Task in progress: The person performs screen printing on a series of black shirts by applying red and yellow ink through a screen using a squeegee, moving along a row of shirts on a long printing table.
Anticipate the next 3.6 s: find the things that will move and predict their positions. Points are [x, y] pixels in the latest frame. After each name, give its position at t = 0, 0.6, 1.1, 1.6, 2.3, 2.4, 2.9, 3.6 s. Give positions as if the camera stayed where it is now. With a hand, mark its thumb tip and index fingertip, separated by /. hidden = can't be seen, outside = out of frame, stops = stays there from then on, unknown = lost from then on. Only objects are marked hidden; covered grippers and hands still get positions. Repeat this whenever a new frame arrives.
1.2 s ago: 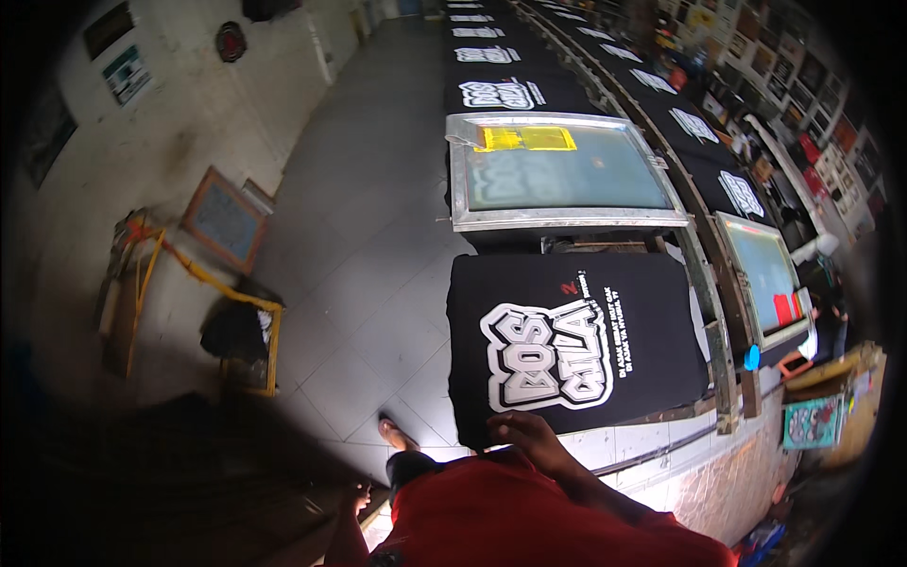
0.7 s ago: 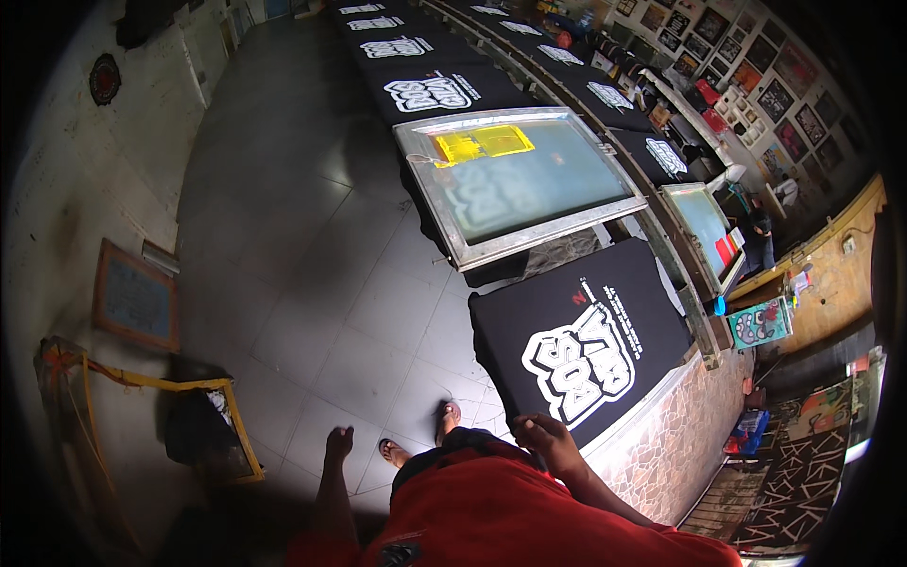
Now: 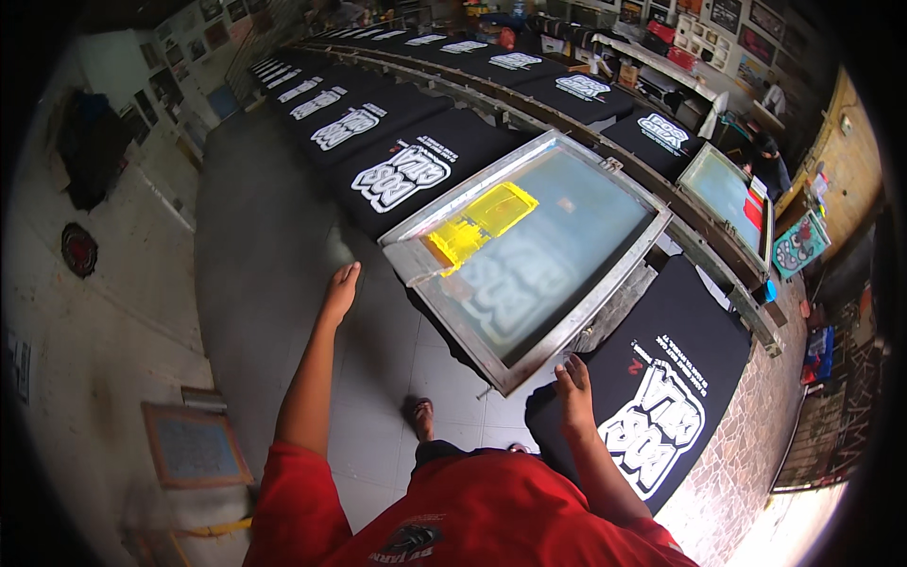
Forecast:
aluminum printing screen with yellow ink: [527, 252] [527, 244] [579, 305] [649, 423] [660, 403] [662, 402] [661, 404] [655, 405]
squeegee with metal handle: [418, 259] [423, 269] [444, 363] [526, 475] [551, 451] [553, 451] [547, 448] [562, 457]
left hand: [358, 264]/[361, 272] [431, 217]/[420, 233] [446, 279]/[436, 293] [532, 394]/[510, 403] [549, 372]/[527, 384] [550, 373]/[530, 384] [543, 367]/[533, 373] [531, 391]/[522, 392]
right hand: [560, 369]/[572, 355] [553, 356]/[560, 358] [618, 479]/[613, 474] [656, 554]/[635, 561] [677, 521]/[660, 525] [679, 520]/[662, 524] [672, 519]/[665, 517] [539, 490]/[562, 467]

